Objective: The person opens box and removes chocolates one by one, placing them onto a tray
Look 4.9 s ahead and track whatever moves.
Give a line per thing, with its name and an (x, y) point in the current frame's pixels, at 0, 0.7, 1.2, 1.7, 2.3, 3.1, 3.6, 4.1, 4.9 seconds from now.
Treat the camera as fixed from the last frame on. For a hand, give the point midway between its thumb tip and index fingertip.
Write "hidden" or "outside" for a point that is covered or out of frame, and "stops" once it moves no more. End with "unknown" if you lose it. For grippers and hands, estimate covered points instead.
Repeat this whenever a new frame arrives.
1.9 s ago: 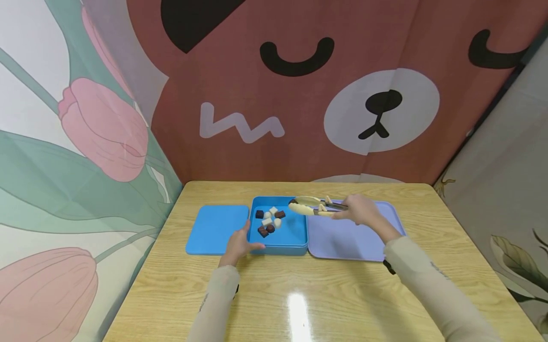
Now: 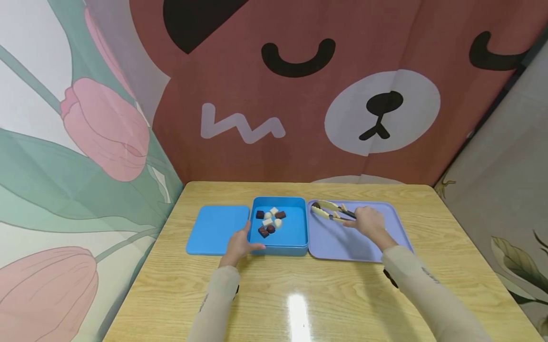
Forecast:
cream-tipped tongs: (336, 213) (336, 214) (335, 214) (336, 214) (337, 212) (338, 205) (330, 205) (320, 209) (308, 214)
right hand: (354, 226) (353, 226) (352, 227) (352, 227) (354, 225) (353, 221) (347, 221) (337, 224) (325, 229)

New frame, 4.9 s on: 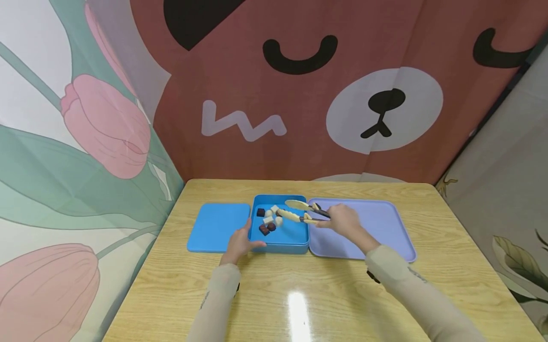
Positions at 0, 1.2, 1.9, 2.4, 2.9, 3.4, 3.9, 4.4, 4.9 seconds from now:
cream-tipped tongs: (309, 213) (304, 221) (303, 223) (303, 224) (304, 224) (304, 222) (306, 219) (307, 216) (310, 213)
white rounded chocolate: (279, 220) (279, 220) (279, 220) (279, 220) (278, 220) (278, 218) (279, 214) (280, 209) (283, 205)
right hand: (326, 227) (319, 233) (318, 234) (318, 235) (318, 235) (320, 234) (321, 232) (324, 229) (328, 227)

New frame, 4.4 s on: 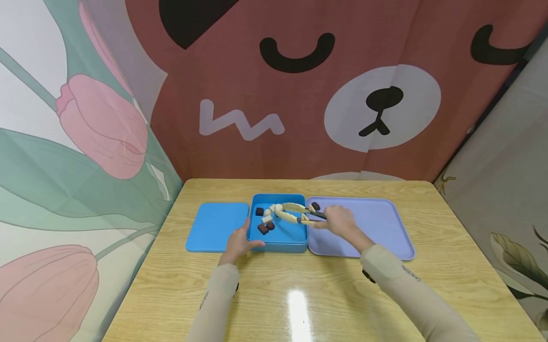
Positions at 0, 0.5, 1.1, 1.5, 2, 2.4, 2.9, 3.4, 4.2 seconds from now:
cream-tipped tongs: (306, 215) (309, 211) (315, 209) (320, 208) (327, 206) (336, 205) (346, 208) (355, 210) (361, 217)
white rounded chocolate: (278, 208) (281, 204) (286, 200) (291, 196) (297, 193) (307, 191) (317, 192) (326, 193) (334, 201)
right hand: (322, 228) (327, 226) (332, 225) (339, 223) (346, 223) (354, 224) (364, 226) (374, 229) (379, 234)

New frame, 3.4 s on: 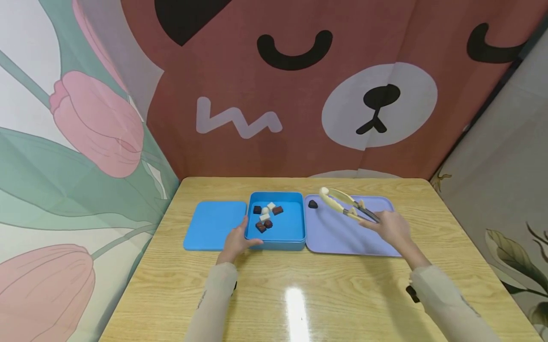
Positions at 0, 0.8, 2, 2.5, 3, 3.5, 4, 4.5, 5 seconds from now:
cream-tipped tongs: (353, 208) (359, 214) (350, 214) (349, 213) (351, 214) (352, 210) (346, 208) (336, 206) (324, 209)
white rounded chocolate: (324, 191) (332, 199) (328, 202) stops
right hand: (371, 227) (377, 232) (367, 229) (365, 228) (367, 230) (368, 227) (363, 225) (353, 224) (342, 226)

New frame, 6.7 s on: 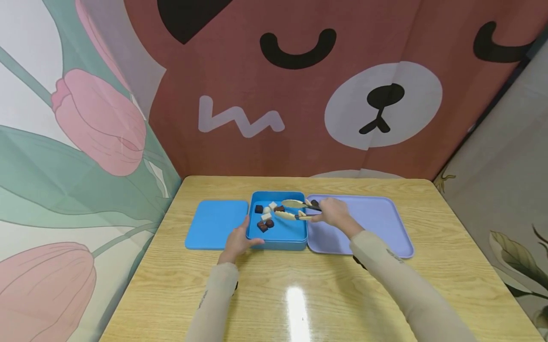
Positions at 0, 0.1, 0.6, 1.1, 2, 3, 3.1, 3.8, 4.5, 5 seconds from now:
cream-tipped tongs: (303, 210) (303, 210) (304, 210) (300, 209) (303, 212) (304, 212) (305, 211) (308, 207) (320, 205) (329, 207)
brown rectangular chocolate: (279, 209) (279, 209) (279, 209) (279, 209) (279, 214) (278, 213) (279, 211) (280, 204) (290, 200) (297, 198)
right hand: (319, 221) (319, 221) (319, 221) (316, 218) (318, 220) (322, 222) (323, 221) (328, 220) (339, 221) (346, 216)

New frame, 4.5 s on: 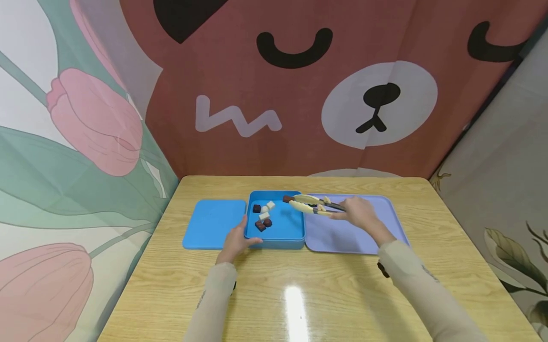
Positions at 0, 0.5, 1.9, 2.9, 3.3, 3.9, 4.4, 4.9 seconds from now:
cream-tipped tongs: (318, 204) (326, 206) (360, 208) (368, 213) stops
brown rectangular chocolate: (288, 199) (295, 197) (327, 193) (341, 200) stops
right hand: (336, 219) (343, 214) (376, 221) (390, 230) (387, 230) stops

